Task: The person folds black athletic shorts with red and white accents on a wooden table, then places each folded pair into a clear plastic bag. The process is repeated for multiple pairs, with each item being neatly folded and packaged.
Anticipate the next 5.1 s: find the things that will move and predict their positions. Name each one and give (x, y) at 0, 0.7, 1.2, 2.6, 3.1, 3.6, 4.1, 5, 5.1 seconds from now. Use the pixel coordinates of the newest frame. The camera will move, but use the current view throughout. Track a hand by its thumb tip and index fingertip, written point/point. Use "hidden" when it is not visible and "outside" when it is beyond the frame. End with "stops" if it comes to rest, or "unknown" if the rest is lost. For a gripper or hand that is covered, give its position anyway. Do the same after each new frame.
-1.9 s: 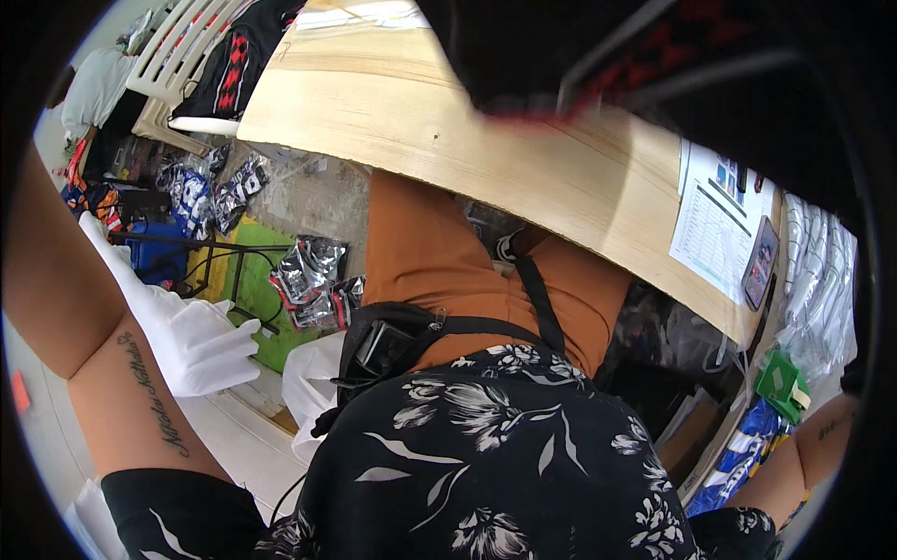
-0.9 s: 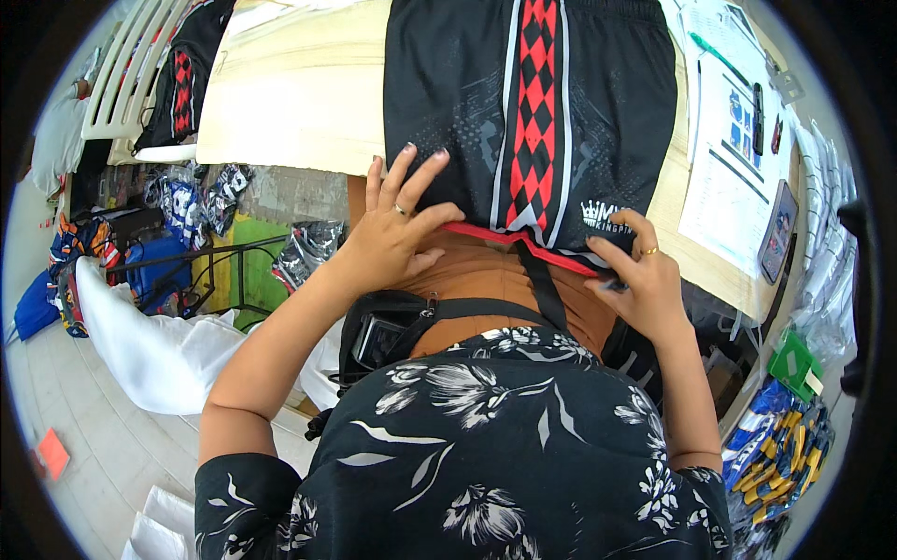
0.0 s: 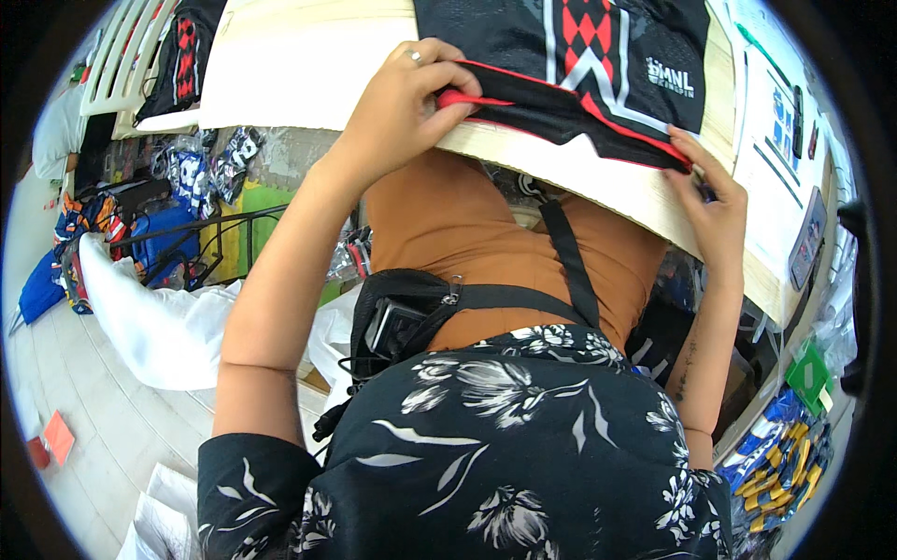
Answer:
black shorts with red diamond stripe: (575, 49) (569, 16) (569, 12) (570, 27) (570, 28) (567, 25) (574, 6) (565, 34) (565, 27)
blue thread snips: (698, 182) (738, 94) (702, 141) (691, 139) (650, 136) (617, 128) (600, 188) hidden hidden
left hand: (473, 111)/(471, 95) (451, 40)/(449, 23) (454, 52)/(449, 37) (485, 46)/(482, 11) (564, 98)/(560, 87) (568, 105)/(565, 91) (580, 144)/(609, 61) (534, 147)/(550, 139) (539, 157)/(555, 144)
right hand: (670, 174)/(674, 144) (711, 83)/(706, 81) (677, 125)/(680, 112) (668, 123)/(675, 111) (629, 132)/(644, 108) (599, 127)/(607, 110) (560, 160)/(560, 129) (672, 326)/(668, 309) (638, 267)/(644, 241)

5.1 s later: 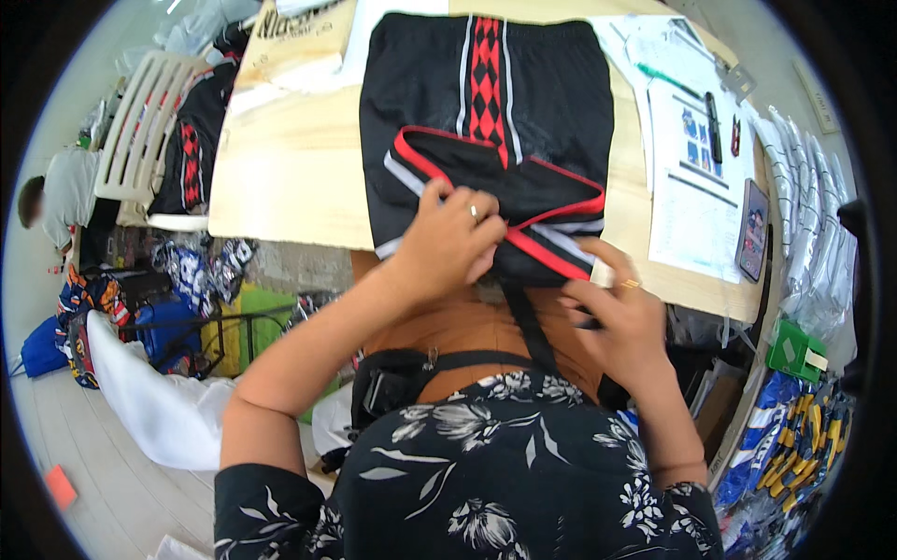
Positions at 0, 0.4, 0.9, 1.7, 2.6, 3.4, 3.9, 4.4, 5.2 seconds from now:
black shorts with red diamond stripe: (488, 133) (485, 126) (477, 107) (497, 202) (498, 143) (499, 121) (498, 132) (502, 126) (506, 177)
blue thread snips: hidden hidden (618, 256) hidden hidden hidden hidden hidden (661, 245)
left hand: (484, 247)/(493, 235) (387, 240)/(390, 234) (323, 229)/(317, 216) (414, 143)/(395, 104) (366, 105)/(346, 103) (401, 180)/(405, 153) (406, 129)/(397, 131) (352, 138)/(358, 123) (488, 278)/(520, 261)
right hand: (580, 317)/(576, 294) (577, 275)/(559, 251) (615, 261)/(613, 236) (608, 171)/(604, 143) (634, 115)/(632, 87) (599, 189)/(604, 171) (605, 152)/(611, 173) (629, 204)/(626, 184) (626, 244)/(654, 250)

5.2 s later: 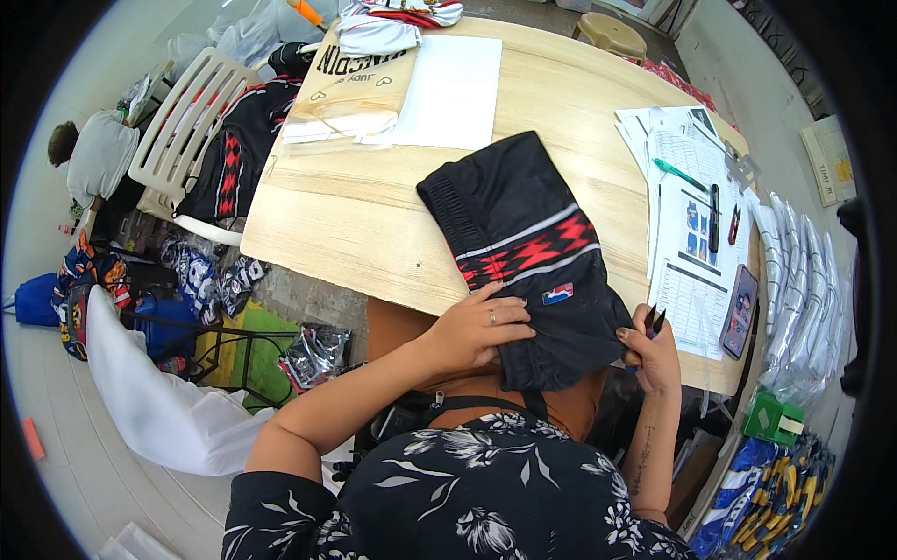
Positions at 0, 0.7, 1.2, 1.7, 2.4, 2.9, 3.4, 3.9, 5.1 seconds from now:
black shorts with red diamond stripe: (526, 255) (553, 224) (558, 209) (558, 209) (558, 209) (558, 209) (558, 209) (558, 209) (538, 287)
blue thread snips: (652, 326) (685, 222) stops
clear plastic bag: hidden hidden hidden hidden (351, 126) (358, 203) (341, 223) (358, 254) (406, 214)
left hand: (497, 342)/(528, 330) (504, 217)/(505, 214) (316, 133)/(309, 128) (377, 111)/(366, 109) (348, 91)/(348, 101) (427, 255)/(420, 260) (438, 260)/(442, 258) (410, 256)/(412, 251) (499, 217)/(524, 180)
right hand: (622, 324)/(645, 330) (526, 250)/(523, 214) (524, 217)/(538, 177) (529, 217)/(543, 177) (528, 215)/(542, 176) (430, 266)/(424, 256) (454, 262)/(448, 255) (445, 251)/(435, 245) (474, 252)/(481, 221)

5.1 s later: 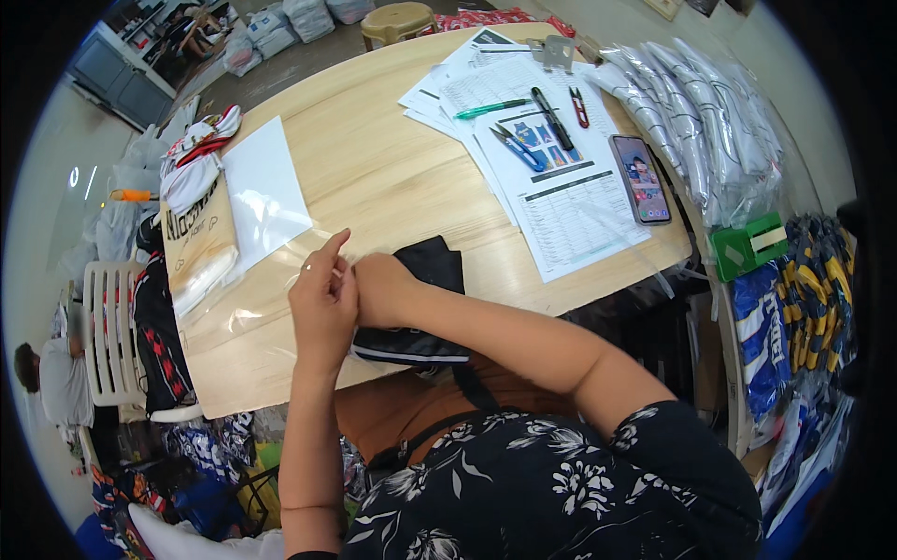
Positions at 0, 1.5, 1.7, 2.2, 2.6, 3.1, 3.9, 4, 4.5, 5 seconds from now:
black shorts with red diamond stripe: (418, 308) (319, 252) (365, 246) (284, 232) (259, 196) (234, 265) stops
clear plastic bag: (273, 329) (365, 258) (403, 257) (379, 255) (375, 221) (374, 231) (373, 261) (368, 262) (350, 250) (339, 243)
left hand: (345, 277)/(341, 234) (413, 355)/(424, 337) (441, 398)/(462, 391) (419, 310)/(423, 259) (395, 232)/(387, 196) (421, 356)/(429, 337) (388, 370)/(386, 350) (378, 364)/(380, 344) (298, 283)/(312, 289) (353, 230)/(330, 199)
right hand: (356, 312)/(347, 282) (352, 226)/(340, 188) (379, 246)/(366, 213) (390, 280)/(374, 245) (445, 335)/(428, 328) (447, 348)/(443, 345) (497, 265)/(465, 239) (471, 294)/(441, 284) (417, 234)/(425, 249) (368, 228)/(355, 199)

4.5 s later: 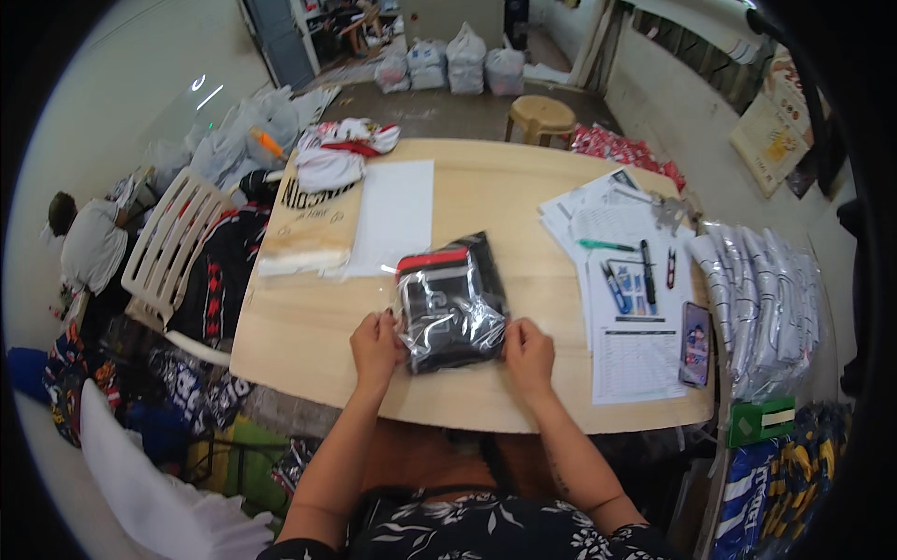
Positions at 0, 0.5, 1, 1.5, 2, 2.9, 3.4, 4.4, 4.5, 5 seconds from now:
black shorts with red diamond stripe: (451, 304) (424, 289) (447, 320) (466, 355) (462, 359) (453, 355) (486, 352) (496, 349) (496, 350) (497, 357)
clear plastic bag: (448, 308) (443, 298) (448, 329) (453, 365) (454, 373) (453, 366) stops
left hand: (391, 311)/(398, 322) (460, 294)/(453, 258) (451, 326)/(450, 289) (458, 368)/(464, 330) (459, 383)/(468, 345) (458, 369)/(456, 331) (483, 392)/(482, 388) (482, 405)/(475, 373) stops
right hand: (509, 322)/(508, 336) (473, 299)/(475, 270) (502, 360)/(503, 372) (500, 406)/(490, 403) (490, 419)/(492, 410) (505, 393)/(508, 387) (507, 406)/(513, 399) (494, 404)/(490, 395) stops

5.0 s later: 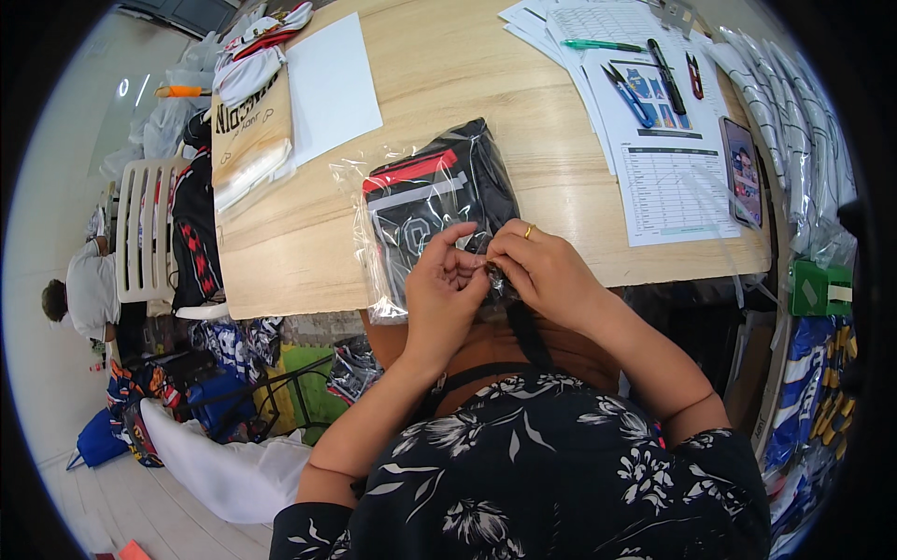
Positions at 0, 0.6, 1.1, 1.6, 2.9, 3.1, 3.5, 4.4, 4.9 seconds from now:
black shorts with red diamond stripe: (442, 210) (442, 214) (441, 216) (439, 218) (452, 231) (454, 230) (454, 217) (307, 407) hidden
clear plastic bag: (435, 221) (434, 224) (433, 226) (433, 228) (441, 238) (444, 237) (442, 224) (307, 412) hidden
left hand: (485, 271)/(473, 227) (485, 272)/(470, 226) (488, 274)/(472, 228) (488, 277)/(477, 232) (503, 266)/(489, 214) (510, 268)/(493, 212) (451, 232)/(420, 184) (292, 437)/(288, 442) (217, 271)/(213, 271)
right hand: (498, 260)/(498, 256) (506, 260)/(495, 249) (495, 262)/(492, 262) (499, 254)/(490, 261) (523, 244)/(522, 219) (531, 238)/(523, 226) (480, 268)/(469, 211) (288, 550)/(255, 504) (358, 344)/(328, 344)

